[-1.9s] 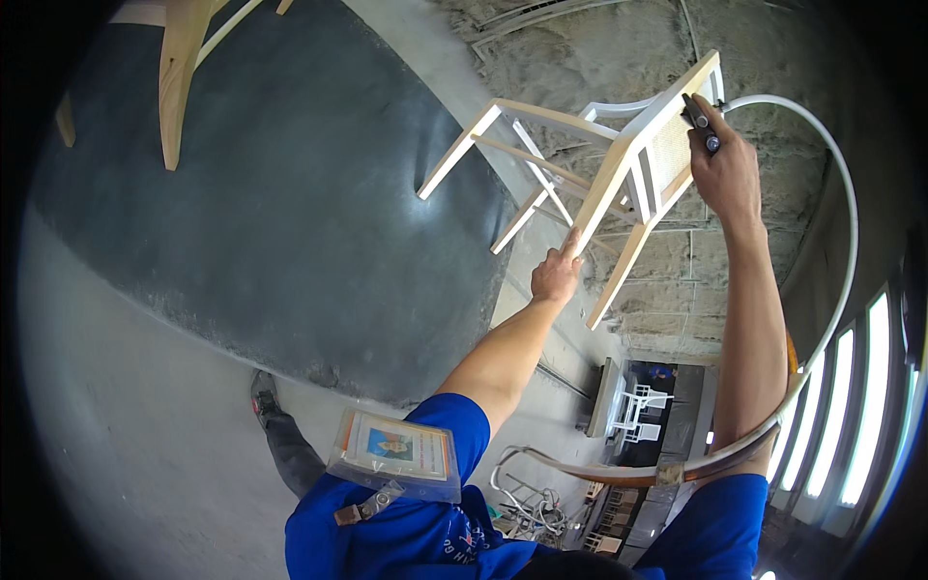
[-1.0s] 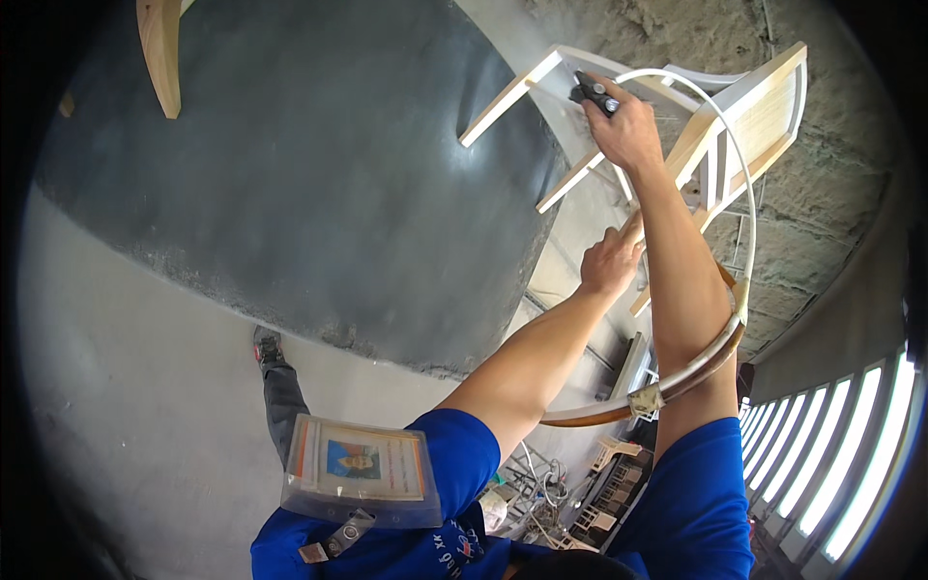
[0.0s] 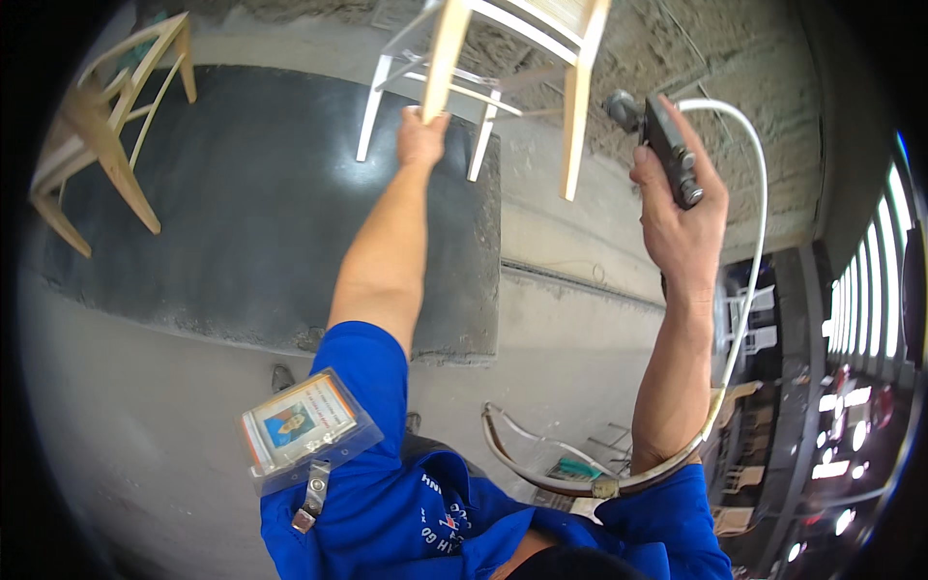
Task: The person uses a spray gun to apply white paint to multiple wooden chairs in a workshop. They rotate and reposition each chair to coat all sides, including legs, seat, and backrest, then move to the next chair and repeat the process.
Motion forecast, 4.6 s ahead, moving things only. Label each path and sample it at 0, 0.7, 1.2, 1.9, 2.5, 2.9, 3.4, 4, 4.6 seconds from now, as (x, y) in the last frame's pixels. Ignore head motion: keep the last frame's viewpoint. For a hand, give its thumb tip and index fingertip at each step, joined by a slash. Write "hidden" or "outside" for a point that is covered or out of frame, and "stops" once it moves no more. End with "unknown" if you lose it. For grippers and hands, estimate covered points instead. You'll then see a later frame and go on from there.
wooden chair with cane back: (500, 43) (525, 49) (520, 41) (500, 73) (402, 118) (392, 140) (523, 170) stops
metal spray gun: (664, 145) (585, 181) (579, 189) (560, 414) (534, 444) (575, 397) (619, 240) (643, 263) (583, 193)
white and brown sprayer hoses: (703, 428) (617, 392) (602, 397) (480, 514) (525, 524) (586, 494) (616, 396) (686, 368) (626, 313)
left hand: (446, 114)/(419, 112) (417, 150)/(398, 151) (411, 139)/(395, 141) (386, 211)/(369, 206) (303, 265)/(297, 268) (334, 255)/(317, 252) (508, 438)/(502, 437) (609, 425)/(603, 417) (608, 389)/(601, 381)
right hand: (641, 162)/(657, 114) (577, 183)/(592, 164) (569, 191)/(593, 171) (556, 410)/(565, 402) (547, 440)/(530, 433) (573, 401)/(573, 385) (618, 238)/(623, 221) (642, 268)/(637, 245) (583, 185)/(579, 181)

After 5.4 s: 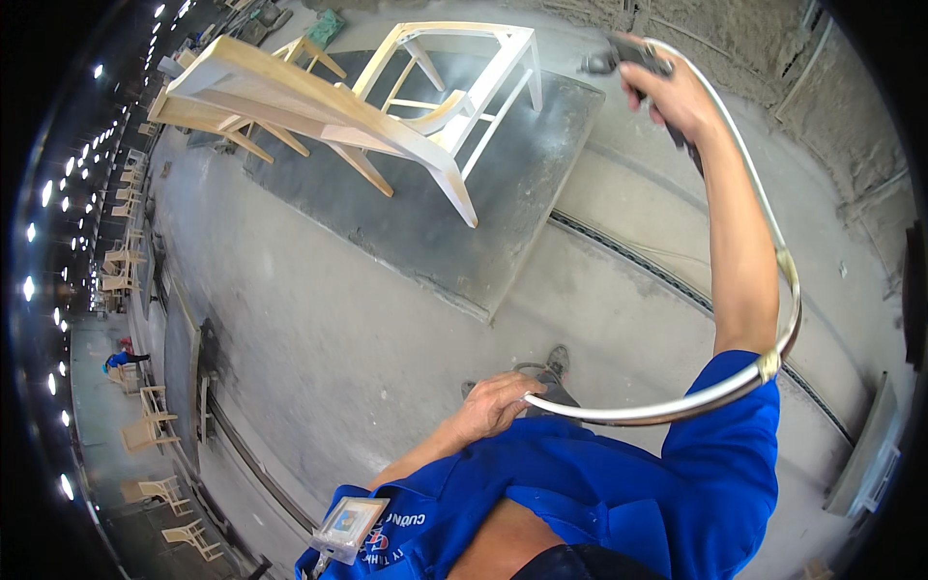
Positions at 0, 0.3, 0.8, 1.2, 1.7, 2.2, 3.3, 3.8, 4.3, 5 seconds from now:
metal spray gun: (635, 61) (649, 166) (624, 243) (556, 296) (490, 362) (314, 426) (289, 273) (252, 285) (274, 327) (264, 354)
white and brown sprayer hoses: (754, 374) (695, 448) (600, 485) (489, 442) (407, 462) (291, 487) (250, 346) (237, 335) (238, 365) (251, 406)
left hand: (532, 401)/(541, 389) (523, 414)/(533, 403) (480, 414)/(490, 404) (377, 402)/(383, 396) (331, 398)/(336, 395) (284, 402)/(283, 402) (240, 314)/(241, 312) (236, 303)/(237, 302) (237, 312)/(238, 310) (248, 342)/(251, 338)
right hand: (624, 71)/(615, 45) (631, 164)/(635, 139) (636, 245)/(634, 210) (554, 289)/(557, 288) (491, 358)/(492, 356) (301, 437)/(333, 432) (280, 265)/(298, 279) (243, 280)/(261, 291) (265, 327)/(285, 328) (262, 363)/(268, 351)

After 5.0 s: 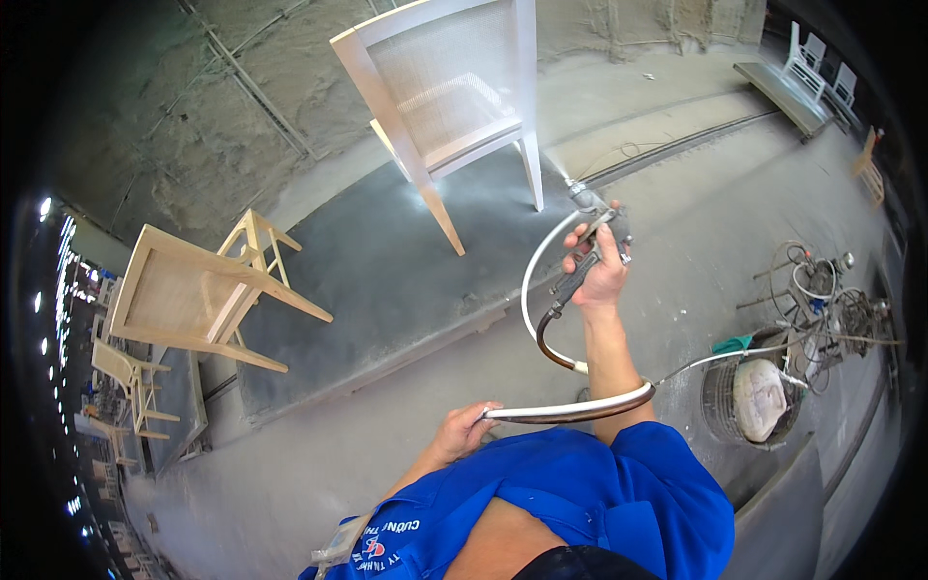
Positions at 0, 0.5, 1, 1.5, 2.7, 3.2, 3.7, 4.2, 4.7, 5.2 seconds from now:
metal spray gun: (597, 225) (595, 180) (558, 210) (560, 277) outside outside (331, 195) (424, 291) (379, 241) (380, 244)
white and brown sprayer hoses: (609, 406) (666, 367) (636, 337) (622, 380) (551, 468) outside (293, 530) (409, 431) (345, 430) (321, 411)
left hand: (496, 421)/(499, 406) (542, 416)/(543, 406) (550, 434)/(544, 421) (527, 445)/(526, 434) (408, 402)/(410, 389) (361, 428)/(365, 418) (326, 440)/(326, 431) (326, 434)/(328, 426) (313, 411)/(317, 408) (291, 412)/(295, 409)
right hand: (607, 225)/(597, 219) (602, 180)/(593, 162) (553, 211)/(552, 213) (552, 277)/(556, 265) (589, 2)/outside outside (334, 203)/(323, 185) (419, 294)/(426, 273) (370, 247)/(384, 226) (372, 247)/(388, 232)

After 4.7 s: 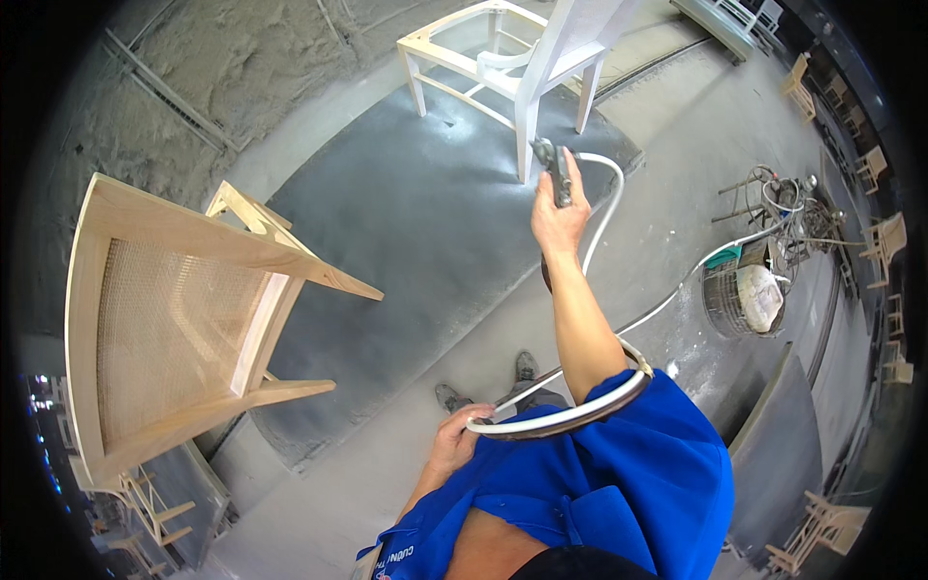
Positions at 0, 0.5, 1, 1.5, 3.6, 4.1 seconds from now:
wooden chair with cane back: (529, 61) (529, 61) (529, 61) (529, 61) (498, 85) (502, 80)
metal spray gun: (557, 170) (533, 175) (463, 118) (493, 178) (711, 149) (696, 114)
white and brown sprayer hoses: (602, 406) (534, 407) (494, 308) (560, 328) (730, 134) (737, 126)
left hand: (482, 418)/(489, 412) (434, 437)/(442, 429) (445, 429)/(450, 414) (487, 391)/(493, 376) (351, 234)/(340, 260) (540, 224)/(560, 241)
right hand: (543, 177)/(562, 151) (521, 180)/(541, 159) (452, 123)/(466, 107) (480, 181)/(493, 163) (716, 156)/(705, 142) (696, 117)/(687, 107)

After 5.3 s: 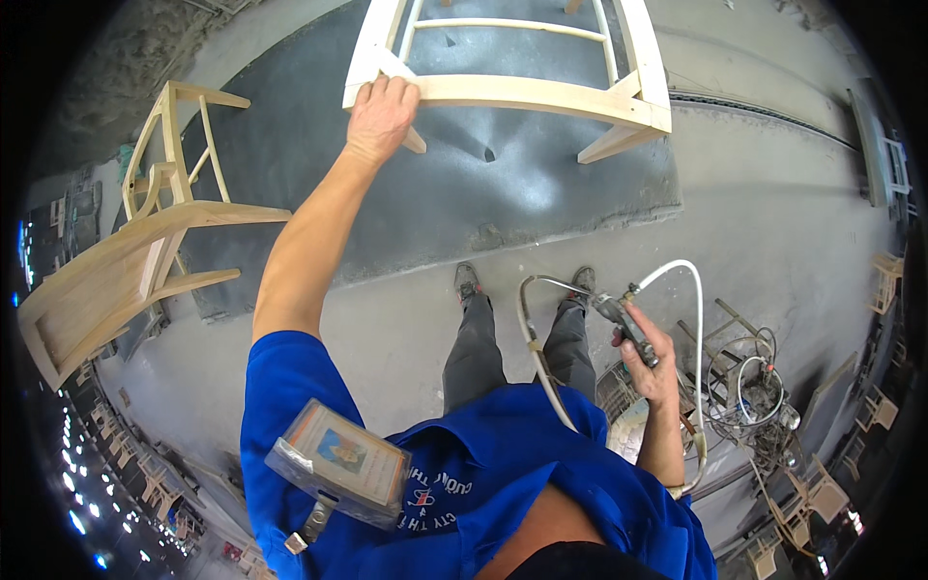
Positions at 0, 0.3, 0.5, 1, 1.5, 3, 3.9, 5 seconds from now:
wooden chair with cane back: (508, 43) (575, 58) (626, 54) outside outside outside outside outside
metal spray gun: (624, 323) (641, 312) (651, 270) (574, 108) (540, 24) (617, 100) (702, 175) (676, 59)
white and brown sprayer hoses: (558, 406) (612, 403) (651, 374) (598, 318) (538, 244) (562, 299) (684, 394) (658, 339)
left hand: (407, 108)/(405, 97) (440, 202)/(443, 182) (474, 194)/(477, 169) unknown
right hand: (621, 347)/(626, 308) (634, 327)/(636, 294) (641, 278)/(644, 248) (562, 112)/(572, 87) (539, 20)/(542, 11) (611, 94)/(628, 91) (687, 183)/(715, 145) (669, 59)/(687, 27)

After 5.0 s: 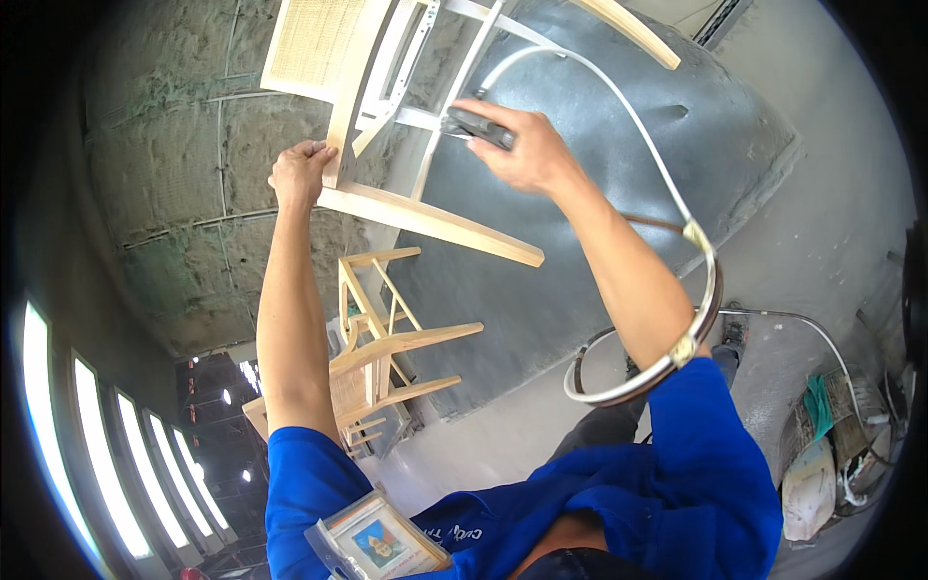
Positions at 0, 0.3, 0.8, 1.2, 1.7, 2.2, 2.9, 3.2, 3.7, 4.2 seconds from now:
wooden chair with cane back: (406, 87) (406, 83) (418, 66) (426, 69) (449, 87) (544, 95) (486, 50) stops
metal spray gun: (480, 126) (561, 113) (659, 216) (733, 293) (798, 340) (838, 294) (798, 191) (722, 116) (768, 175) (782, 211)
white and brown sprayer hoses: (674, 360) (707, 362) (725, 483) (650, 523) (729, 559) hidden hidden (849, 420) (847, 445) (826, 497)
left hand: (331, 149)/(322, 148) (324, 142)/(320, 144) (344, 139)/(336, 139) (370, 126)/(359, 129) (427, 125)/(397, 144) (545, 242)/(521, 252) (624, 267)/(644, 238) (670, 458)/(676, 445) (660, 487)/(658, 473) (637, 486)/(637, 474)
right hand: (473, 137)/(456, 101) (545, 127)/(537, 97) (644, 224)/(670, 169) (716, 300)/(752, 272) (788, 358)/(804, 313) (834, 314)/(830, 269) (795, 204)/(773, 166) (719, 113)/(703, 121) (760, 178)/(756, 162) (787, 226)/(761, 177)

